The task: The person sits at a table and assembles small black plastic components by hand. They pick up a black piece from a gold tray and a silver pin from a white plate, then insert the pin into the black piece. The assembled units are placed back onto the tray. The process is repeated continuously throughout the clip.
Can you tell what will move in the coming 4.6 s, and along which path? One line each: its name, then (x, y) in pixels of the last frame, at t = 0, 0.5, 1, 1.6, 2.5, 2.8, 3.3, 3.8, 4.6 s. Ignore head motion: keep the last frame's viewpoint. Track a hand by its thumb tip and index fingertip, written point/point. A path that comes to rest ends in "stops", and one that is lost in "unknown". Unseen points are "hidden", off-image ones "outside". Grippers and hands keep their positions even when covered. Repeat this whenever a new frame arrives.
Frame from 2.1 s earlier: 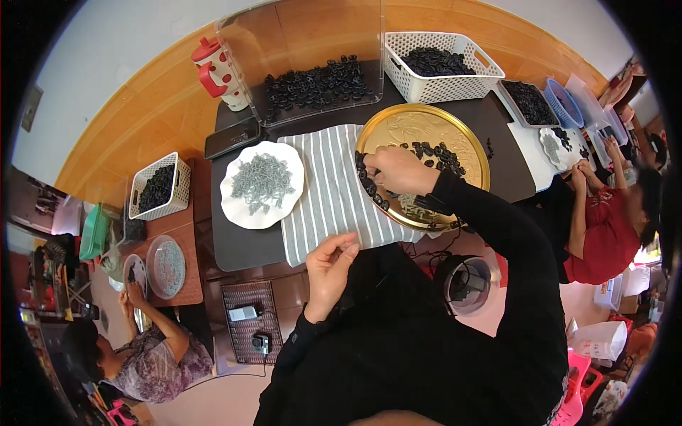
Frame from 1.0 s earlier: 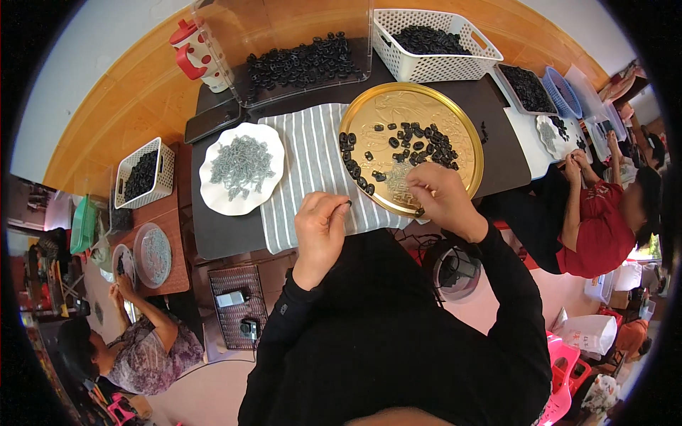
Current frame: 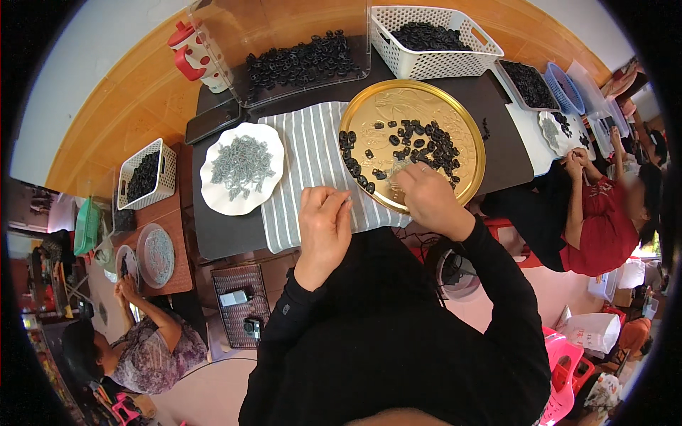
black slotted plastic piece: hidden (380, 176) hidden hidden (363, 219) (362, 222) (359, 224) (354, 219) (332, 218)
left hand: (346, 204)/(346, 195) (366, 185)/(370, 175) (374, 183)/(380, 174) (374, 181)/(379, 174) (357, 222)/(358, 201) (356, 226)/(356, 204) (353, 227)/(352, 206) (346, 220)/(344, 205) (326, 217)/(332, 213)
right hand: (406, 190)/(403, 182) (413, 202)/(409, 189) (411, 200)/(410, 194) (421, 192)/(418, 187) (409, 202)/(409, 198) (372, 214)/(370, 213) (365, 219)/(366, 217) (362, 220)/(362, 217) (362, 204)/(356, 200)

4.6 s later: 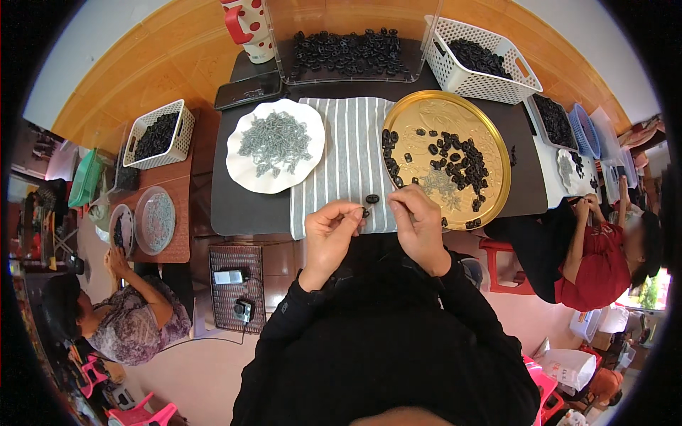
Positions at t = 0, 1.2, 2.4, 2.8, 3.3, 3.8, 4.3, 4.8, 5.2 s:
black oval plastic shell: (372, 198) (372, 207) (371, 209) (373, 215) (376, 219) (382, 227) (381, 227) (377, 220) (374, 215)
black slotted plastic piece: (364, 213) (366, 215) (371, 212) (373, 217) (376, 222) (382, 228) (381, 228) (377, 221) (374, 216)
left hand: (358, 211)/(364, 208) (361, 221)/(362, 202) (364, 220)/(364, 200) (361, 222)/(364, 205) (369, 227)/(369, 209) (373, 234)/(373, 219) (372, 232)/(372, 219) (358, 211)/(365, 202) (357, 215)/(362, 208)
right hand: (395, 205)/(391, 200) (379, 205)/(372, 201) (372, 223)/(372, 203) (373, 227)/(375, 204) (379, 228)/(379, 209) (381, 233)/(383, 217) (382, 230)/(383, 216) (379, 217)/(372, 205) (377, 220)/(371, 210)

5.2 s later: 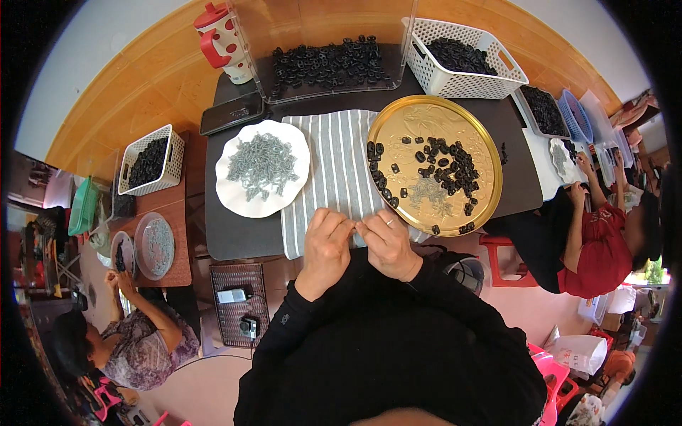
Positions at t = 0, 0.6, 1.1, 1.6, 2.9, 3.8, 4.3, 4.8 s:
left hand: (348, 230)/(352, 223) (355, 234)/(358, 214) (360, 243)/(360, 222) (360, 244)/(365, 223) (365, 251)/(366, 227) (365, 256)/(368, 227) (359, 250)/(369, 228) (356, 246)/(356, 231)
right hand: (368, 234)/(362, 224) (368, 224)/(365, 219) (370, 233)/(364, 228) (371, 236)/(368, 230) (375, 240)/(371, 232) (372, 243)/(373, 241) (375, 240)/(376, 239) (365, 244)/(365, 233)

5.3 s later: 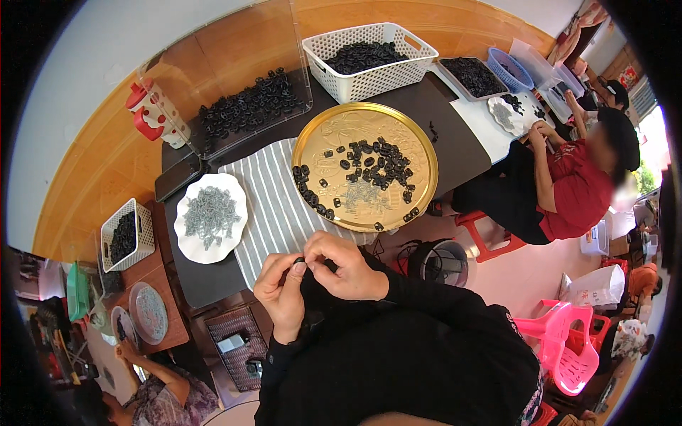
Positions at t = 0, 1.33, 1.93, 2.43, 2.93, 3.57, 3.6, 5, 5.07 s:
black oval plastic shell: (300, 260) (305, 256) (312, 238) (316, 235) (313, 236) (311, 234) (311, 234) (308, 242) (307, 242)
black slotted plastic piece: (300, 261) (305, 258) (313, 239) (316, 236) (313, 237) (311, 235) (311, 235) (308, 243) (308, 243)
left hand: (304, 264)/(300, 256) (305, 259)/(302, 251) (311, 246)/(306, 225) (315, 241)/(311, 223) (312, 242)/(309, 225) (313, 240)/(311, 226) (312, 240)/(310, 226) (308, 250)/(302, 240) (308, 250)/(302, 241)
right hand: (311, 264)/(311, 260) (316, 256)/(320, 257) (398, 209)/(396, 204) (454, 153)/(452, 150) (436, 134)/(437, 132) (449, 120)/(446, 117) (451, 121)/(448, 117) (319, 240)/(318, 238) (319, 239)/(318, 238)

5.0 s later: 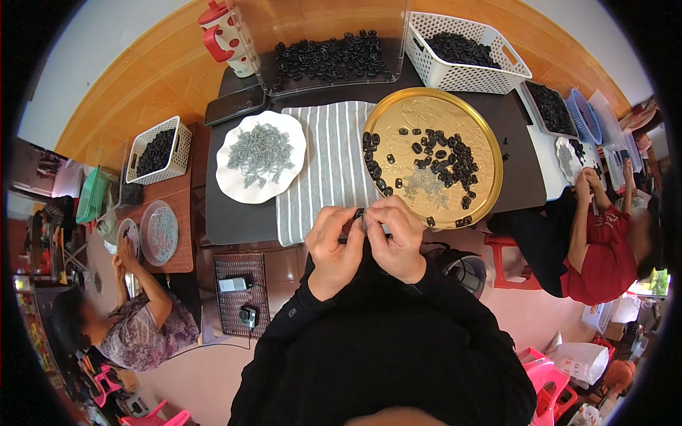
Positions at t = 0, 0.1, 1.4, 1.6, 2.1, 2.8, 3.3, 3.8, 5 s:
black oval plastic shell: (359, 213) (359, 213) (344, 201) (343, 202) (343, 207) (343, 214) (341, 213) hidden hidden
black slotted plastic piece: (359, 214) (359, 214) (344, 202) (343, 203) (343, 209) (343, 215) (341, 214) hidden hidden
left hand: (356, 220)/(354, 209) (356, 221)/(355, 210) (347, 212)/(342, 193) (346, 212)/(344, 192) (346, 217)/(346, 200) (344, 220)/(345, 206) (340, 220)/(338, 206) (338, 221)/(338, 206) (345, 220)/(353, 214)
right hand: (372, 214)/(373, 213) (372, 214)/(373, 213) (358, 209)/(359, 205) (361, 205)/(362, 201) (356, 212)/(354, 208) (357, 213)/(356, 214) (354, 214)/(353, 216) (355, 214)/(350, 213) (359, 220)/(360, 222)

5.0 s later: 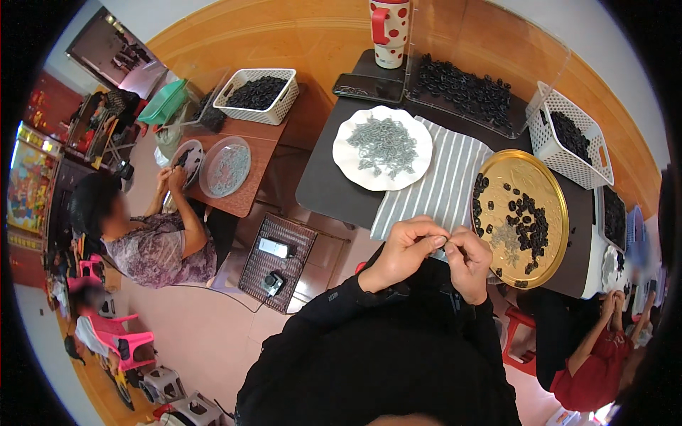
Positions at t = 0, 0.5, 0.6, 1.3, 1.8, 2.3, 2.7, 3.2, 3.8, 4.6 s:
black oval plastic shell: hidden (434, 218) (426, 214) hidden hidden hidden hidden (477, 160) (495, 208) hidden
black slotted plastic piece: hidden (434, 219) (426, 215) hidden hidden hidden hidden (478, 161) (501, 215) hidden
left hand: (441, 240)/(449, 238) (426, 214)/(434, 207) (420, 214)/(429, 201) (378, 72)/(381, 69) (382, 81)/(382, 77) (388, 103)/(400, 98) (396, 114)/(401, 108) (473, 166)/(474, 163) (447, 247)/(454, 239) (450, 263)/(457, 258)
right hand: (450, 245)/(452, 247) (465, 246)/(466, 247) (503, 256)/(504, 254) (572, 270)/(572, 272) (578, 262)/(576, 264) (569, 264)/(568, 266) (567, 265)/(565, 266) (563, 257)/(561, 257) (568, 260)/(569, 256) (480, 238)/(485, 235)

